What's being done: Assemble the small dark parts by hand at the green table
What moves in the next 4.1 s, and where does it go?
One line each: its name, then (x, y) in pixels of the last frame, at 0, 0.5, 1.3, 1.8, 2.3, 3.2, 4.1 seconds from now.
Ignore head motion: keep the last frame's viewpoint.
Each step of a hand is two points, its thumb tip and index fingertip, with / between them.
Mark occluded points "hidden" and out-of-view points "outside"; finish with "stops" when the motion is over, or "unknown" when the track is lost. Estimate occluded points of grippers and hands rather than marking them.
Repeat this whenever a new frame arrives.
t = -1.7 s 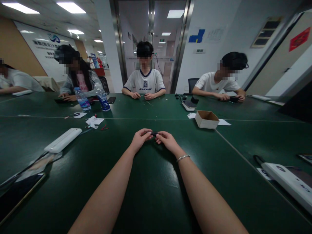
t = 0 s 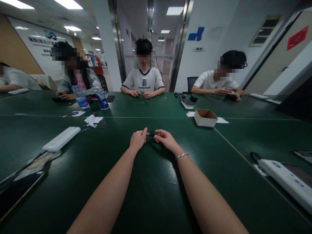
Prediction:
left hand: (147, 128)/(146, 139) (147, 128)/(145, 140) (147, 129)/(146, 139) (153, 134)/(150, 132) (152, 133)/(151, 131) (150, 132)/(152, 131) (150, 131)/(152, 131)
right hand: (153, 137)/(154, 133) (153, 138)/(153, 133) (153, 137)/(154, 133) (157, 130)/(157, 136) (156, 131)/(157, 136) stops

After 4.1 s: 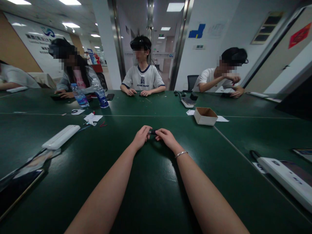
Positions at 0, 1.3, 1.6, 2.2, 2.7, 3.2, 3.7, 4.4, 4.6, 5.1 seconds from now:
right hand: (154, 131)/(155, 134) (154, 132)/(155, 133) (154, 132)/(155, 133) (153, 133)/(155, 132) (154, 133)/(155, 130) (155, 132)/(156, 129) stops

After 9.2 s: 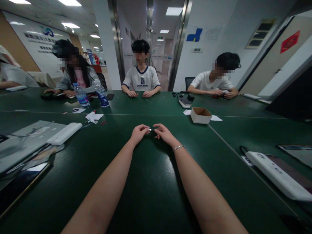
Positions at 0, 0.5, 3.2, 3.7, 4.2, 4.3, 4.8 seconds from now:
small black part with silver metal tip: (152, 131) (152, 133) (175, 139) (159, 131) (157, 131) (157, 131) (153, 133)
right hand: (154, 132)/(153, 127) (150, 137)/(151, 132) (171, 142)/(173, 140) (154, 134)/(156, 131) (155, 133)/(154, 130) (155, 133)/(154, 129) (151, 135)/(150, 132)

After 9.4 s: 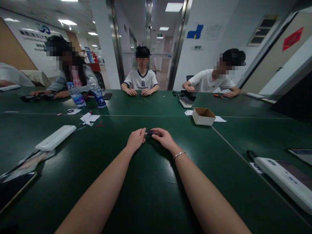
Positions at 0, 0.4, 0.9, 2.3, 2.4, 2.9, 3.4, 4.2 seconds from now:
left hand: (146, 129)/(145, 137) (146, 129)/(146, 130) stops

